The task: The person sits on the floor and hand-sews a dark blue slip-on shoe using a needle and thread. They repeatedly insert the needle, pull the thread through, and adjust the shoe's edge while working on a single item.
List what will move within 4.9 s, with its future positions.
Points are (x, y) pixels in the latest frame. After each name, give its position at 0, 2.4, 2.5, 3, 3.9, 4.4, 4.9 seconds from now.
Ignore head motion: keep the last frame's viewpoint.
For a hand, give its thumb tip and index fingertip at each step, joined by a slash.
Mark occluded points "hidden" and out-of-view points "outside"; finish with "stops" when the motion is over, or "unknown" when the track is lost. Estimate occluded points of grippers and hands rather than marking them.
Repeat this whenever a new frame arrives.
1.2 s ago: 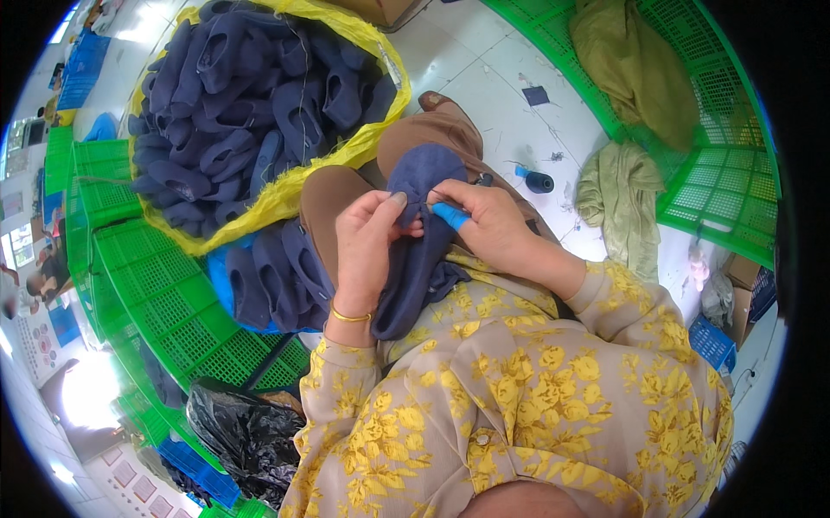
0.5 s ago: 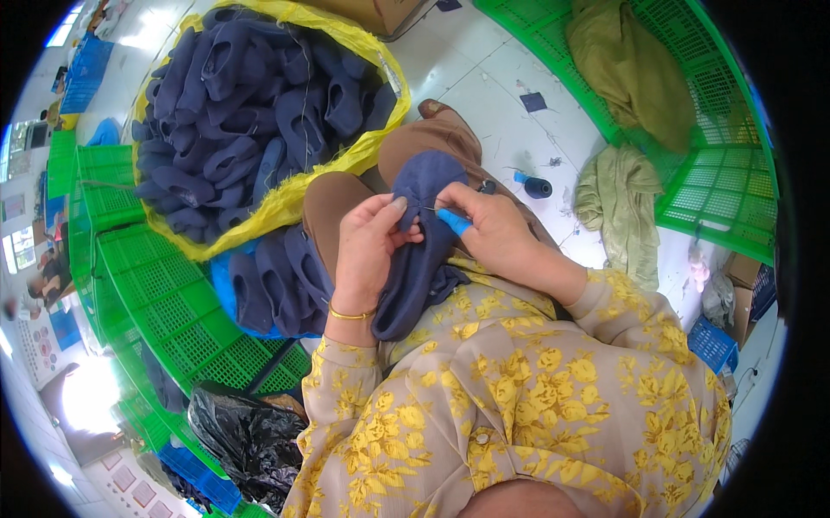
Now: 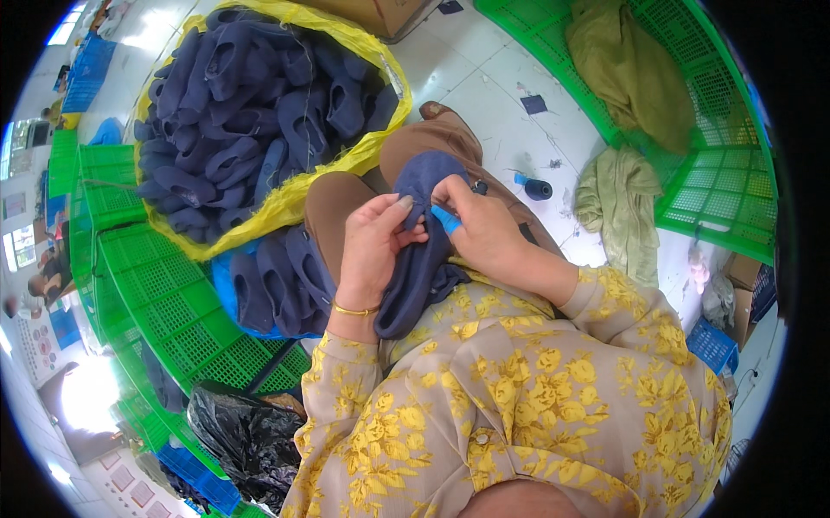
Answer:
dark blue slip-on shoe: (419, 246) (437, 219) (442, 230) (425, 251) (433, 240) (447, 221) (445, 224)
small dark thread snips: hidden hidden hidden hidden (607, 162) (626, 177) hidden
left hand: (406, 199)/(413, 201) (449, 200)/(438, 205) (444, 207)/(440, 209) (419, 218)/(420, 214) (406, 222)/(411, 220) (443, 208)/(415, 222) (431, 205)/(427, 209)

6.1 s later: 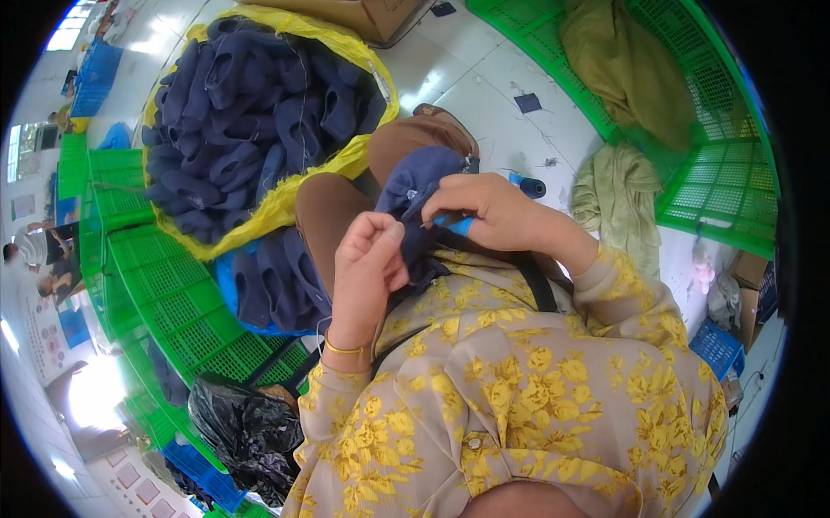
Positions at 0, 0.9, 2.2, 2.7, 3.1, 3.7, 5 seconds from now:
dark blue slip-on shoe: (410, 218) (422, 215) (429, 213) (412, 227) (414, 227) (401, 231) hidden
dark blue slip-on shoe: (305, 268) (305, 268) (305, 268) (305, 268) (305, 268) (305, 268) (324, 264)
small dark thread snips: (447, 218) (562, 141) (747, 168) (425, 208) (426, 202) (463, 214) hidden
left hand: (395, 226)/(397, 232) (417, 215)/(413, 212) (419, 197)/(419, 193) (402, 195)/(405, 199) (407, 198)/(409, 201) (365, 232)/(359, 226) (325, 260)/(328, 261)
right hand: (460, 221)/(430, 218) (562, 108)/(560, 110) (751, 150)/(745, 140) (450, 220)/(449, 203) (450, 217)/(445, 203) (468, 217)/(445, 199) unknown

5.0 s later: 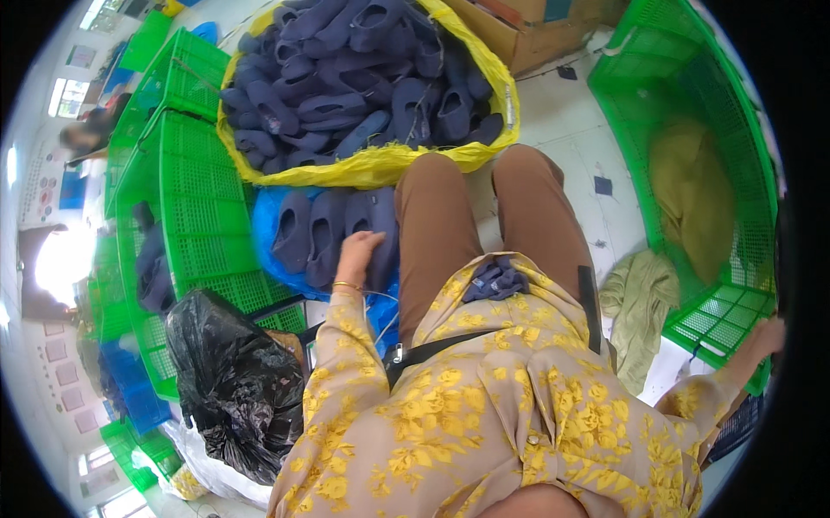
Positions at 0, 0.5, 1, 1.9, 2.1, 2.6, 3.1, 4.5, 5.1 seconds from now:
dark blue slip-on shoe: (380, 240) (467, 208) (495, 218) stops
dark blue fabric bow with silver center: hidden hidden (493, 284) (529, 295) (548, 288) (525, 309) (532, 318) (530, 341) (530, 358)
small dark thread snips: hidden hidden (509, 279) (583, 296) (581, 305) (574, 329) (567, 352) (580, 363) (580, 380)
sewing needle with thread: hidden hidden hidden hidden hidden hidden hidden (543, 343) (544, 360)
left hand: (382, 236)/(382, 239) (441, 220)/(448, 217) (487, 241)/(487, 226) (515, 292)/(519, 281) (495, 275)/(500, 266) (511, 299)/(520, 289) (524, 323)/(530, 297) (517, 345)/(524, 323) (510, 352)/(521, 352)

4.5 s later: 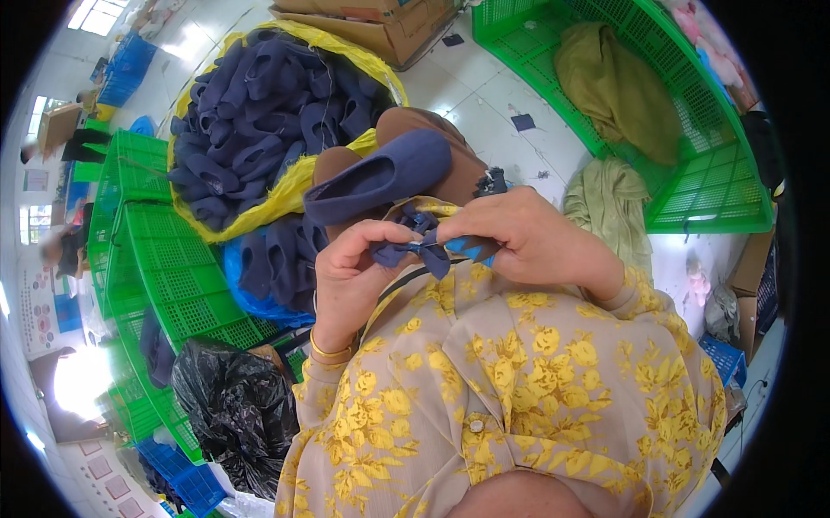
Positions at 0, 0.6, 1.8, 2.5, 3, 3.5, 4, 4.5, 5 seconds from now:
dark blue fabric bow with silver center: (418, 247) (421, 261) (430, 274) (437, 291) (443, 287) (438, 268) (428, 236) (433, 243) (438, 250)
small dark thread snips: (484, 250) (488, 265) (489, 284) (497, 288) (487, 287) hidden hidden hidden (468, 262)
sewing needle with thread: (429, 243) (433, 256) (438, 267) (442, 285) hidden hidden hidden hidden hidden
left hand: (414, 259)/(404, 234) (409, 268)/(409, 259) (418, 276)/(420, 270) (432, 293)/(432, 279) (435, 292)/(438, 276) (429, 270)/(432, 257) (417, 239)/(419, 235) (424, 243)/(427, 235) (433, 250)/(433, 242)
right hand: (482, 244)/(443, 235) (493, 254)/(448, 247) (504, 269)/(471, 264) (506, 285)/(456, 280) (489, 287)/(452, 278) (476, 270)/(441, 258) (448, 242)/(438, 222) (449, 249)/(429, 237) (460, 251)/(440, 236)

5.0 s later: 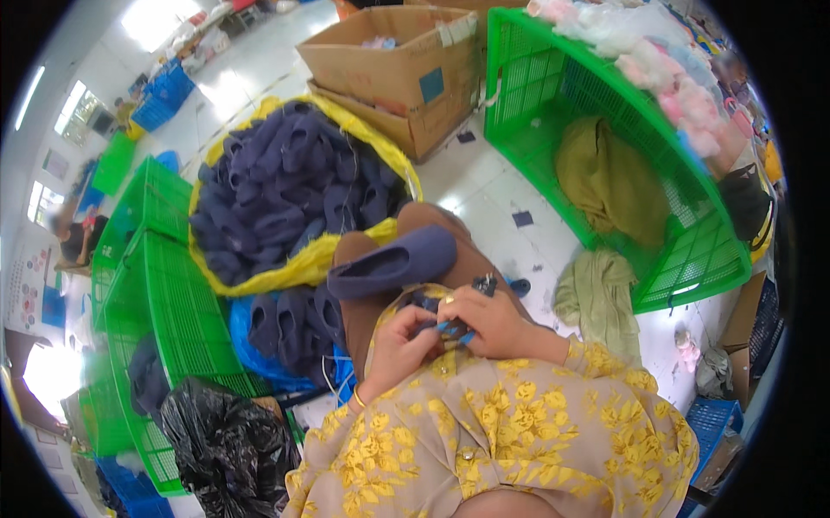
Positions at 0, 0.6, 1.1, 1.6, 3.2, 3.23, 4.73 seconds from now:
dark blue slip-on shoe: (393, 262) (393, 262) (393, 262) (394, 264) (404, 293) stops
dark blue fabric bow with silver center: (441, 328) (423, 313) (443, 301) (453, 286) (430, 278) (431, 278) (427, 290)
small dark thread snips: (466, 338) (589, 199) (622, 227) (484, 292) hidden hidden (453, 295)
left hand: (436, 328)/(437, 322) (416, 314)/(421, 312) (436, 297)/(438, 297) (358, 278)/(369, 279) (418, 283)/(421, 286) (418, 282)/(422, 286) (418, 291)/(422, 281)
right hand: (459, 330)/(444, 316) (611, 173)/(595, 165) (584, 236)/(582, 220) (475, 294)/(467, 277) (442, 283)/(443, 282) (442, 283)/(443, 283) (452, 300)/(441, 292)

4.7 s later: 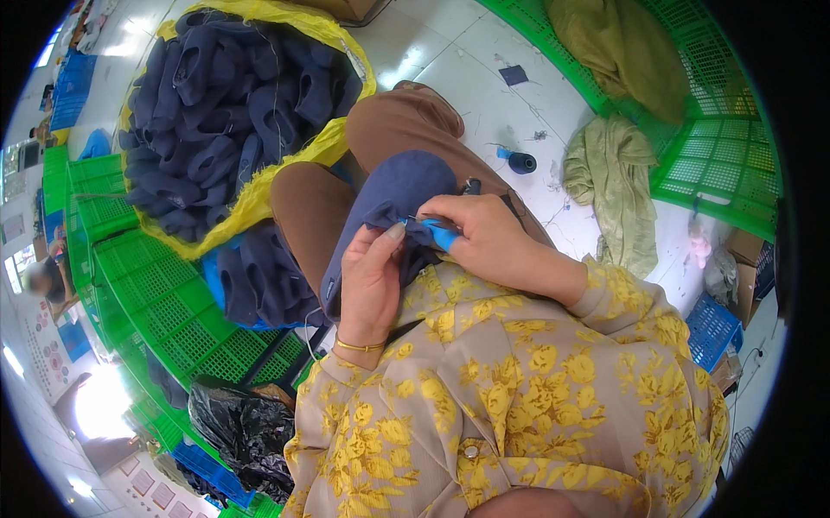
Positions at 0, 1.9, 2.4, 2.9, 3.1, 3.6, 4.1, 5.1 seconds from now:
dark blue slip-on shoe: (379, 218) (393, 232) (391, 228) (393, 227) (393, 227) (392, 225) (384, 227) (383, 230)
dark blue fabric bow with silver center: (406, 224) (425, 245) (420, 241) (426, 239) (426, 240) (430, 234) (433, 230) (441, 232)
small dark thread snips: (444, 224) hidden (471, 248) (469, 256) (466, 258) (462, 272) (463, 255) (464, 221)
sewing needle with thread: (414, 218) hidden (433, 233) (432, 238) (432, 239) hidden hidden hidden
left hand: (394, 230)/(397, 211) (415, 247)/(423, 227) (417, 247)/(429, 225) (419, 248)/(429, 226) (420, 248)/(430, 226) (426, 244)/(420, 244) (431, 250)/(422, 244) (426, 234)/(432, 239)

